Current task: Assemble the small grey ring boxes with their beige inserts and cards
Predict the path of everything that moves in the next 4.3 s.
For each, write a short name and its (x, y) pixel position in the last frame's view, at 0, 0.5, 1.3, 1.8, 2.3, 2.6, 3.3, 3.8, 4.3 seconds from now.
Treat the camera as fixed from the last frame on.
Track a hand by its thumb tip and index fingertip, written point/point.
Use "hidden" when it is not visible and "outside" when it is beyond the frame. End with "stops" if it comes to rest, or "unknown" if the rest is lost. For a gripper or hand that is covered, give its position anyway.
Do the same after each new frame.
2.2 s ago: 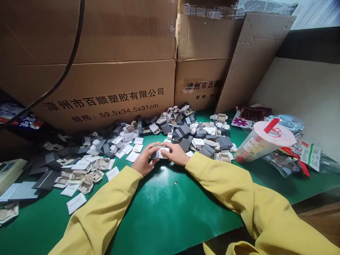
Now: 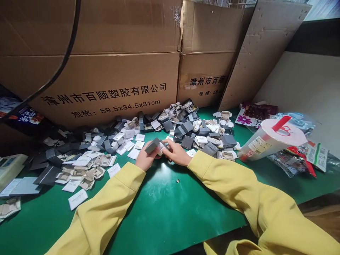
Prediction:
grey ring box: (155, 147) (153, 149) (155, 150) (157, 151) (163, 145) (158, 149) (167, 144) stops
left hand: (160, 148)/(159, 144) (157, 146)/(157, 145) (153, 147)/(152, 145) (154, 148)/(153, 148) (162, 154)/(159, 139) (163, 154)/(159, 139) stops

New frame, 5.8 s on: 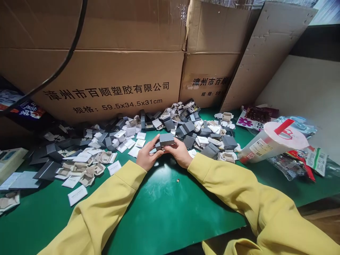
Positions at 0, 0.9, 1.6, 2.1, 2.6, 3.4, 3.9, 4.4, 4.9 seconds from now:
grey ring box: (166, 141) (182, 115) stops
grey ring box: hidden (148, 124) (148, 124) (150, 133) (156, 138) (161, 149) (162, 151) (162, 148) (161, 145)
beige box insert: hidden hidden (168, 140) (168, 140) hidden hidden hidden (170, 135) (164, 147)
left hand: (162, 151)/(158, 135) (179, 133)/(177, 120) (145, 128)/(145, 121) (148, 134)/(143, 127) (152, 137)/(147, 131) (161, 142)/(163, 140) (163, 144)/(164, 143) unknown
right hand: (164, 148)/(163, 140) (189, 121)/(188, 115) (161, 147)/(168, 159) (169, 144)/(168, 139) (170, 141)/(167, 139) (168, 139)/(164, 136) (167, 144)/(164, 140) (176, 134)/(175, 129) (168, 143)/(165, 144)

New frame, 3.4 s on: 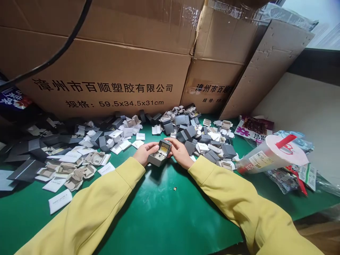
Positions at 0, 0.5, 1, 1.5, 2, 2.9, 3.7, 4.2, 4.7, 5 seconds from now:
beige box insert: hidden hidden (170, 139) (163, 152) (161, 153) hidden hidden hidden hidden hidden
right hand: (168, 144)/(164, 140) (166, 149)/(164, 144) (177, 139)/(176, 134) (168, 148)/(165, 148) (166, 151)/(163, 149) (165, 151)/(162, 151) (162, 155)/(158, 151) (164, 151)/(165, 152) (164, 151)/(164, 151) (161, 155)/(159, 151)

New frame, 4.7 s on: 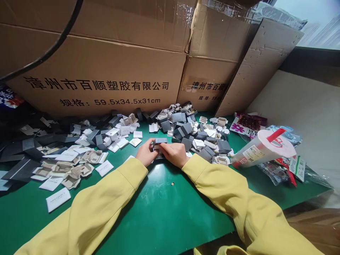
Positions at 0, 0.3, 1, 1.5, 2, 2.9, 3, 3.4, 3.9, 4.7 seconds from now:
grey ring box: (160, 147) (157, 145) (158, 146) (158, 145) (157, 144) (129, 143) (129, 142) (137, 144) (138, 146) (143, 150)
beige box insert: hidden hidden hidden hidden hidden (131, 143) (131, 143) (138, 146) (140, 148) hidden
small white card: (138, 134) (138, 134) (138, 134) (138, 134) (138, 134) (138, 134) (138, 134) (142, 133) (148, 133) (142, 143)
left hand: (159, 152)/(159, 143) (158, 150)/(157, 141) (159, 150)/(158, 142) (159, 151)/(158, 142) (158, 149)/(157, 141) (140, 145)/(132, 139) (138, 145)/(130, 139) (143, 149)/(136, 139) (144, 149)/(138, 140) (146, 153)/(143, 142)
right hand: (161, 148)/(161, 148) (159, 152)/(156, 148) (160, 149)/(161, 149) (159, 149)/(160, 149) (160, 149)/(159, 145) (153, 150)/(151, 147) (148, 147)/(145, 142) (143, 141)/(140, 138) (149, 135)/(148, 132) (147, 144)/(143, 143)

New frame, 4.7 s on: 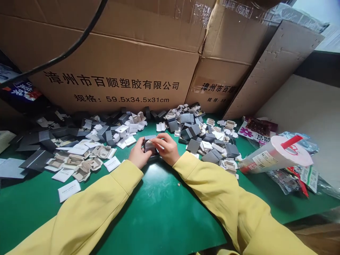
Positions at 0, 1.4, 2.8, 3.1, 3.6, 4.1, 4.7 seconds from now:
grey ring box: (151, 148) (154, 147) (139, 143) (138, 144) (128, 150) (138, 152) (141, 151)
small white card: (151, 141) (152, 146) (141, 144) (142, 147) (132, 153) (140, 155) (143, 155)
beige box insert: hidden hidden hidden hidden hidden (147, 125) (151, 139)
left hand: (153, 151)/(150, 140) (154, 150)/(152, 139) (139, 139)/(135, 134) (140, 144)/(137, 138) (130, 147)/(126, 142) (140, 149)/(137, 143) (143, 149)/(140, 142)
right hand: (156, 143)/(151, 141) (155, 141)/(154, 136) (153, 147)/(147, 141) (151, 148)/(147, 145) (132, 138)/(116, 129) (149, 130)/(149, 131) (154, 148)/(151, 134)

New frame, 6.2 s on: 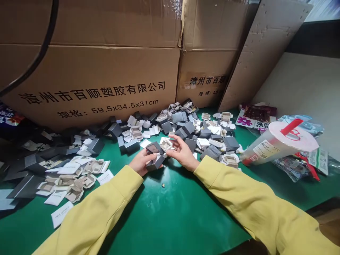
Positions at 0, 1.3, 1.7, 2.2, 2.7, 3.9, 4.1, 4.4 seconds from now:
left hand: (159, 155)/(157, 148) (152, 155)/(148, 147) (157, 158)/(155, 141) (161, 158)/(154, 151) (160, 166)/(158, 154) (161, 163)/(159, 149) stops
right hand: (166, 153)/(169, 136) (167, 151)/(170, 135) (168, 149)/(172, 134) (167, 151)/(171, 135) (169, 148)/(172, 147) (167, 158)/(165, 148) (167, 158)/(165, 149) (167, 158)/(165, 151)

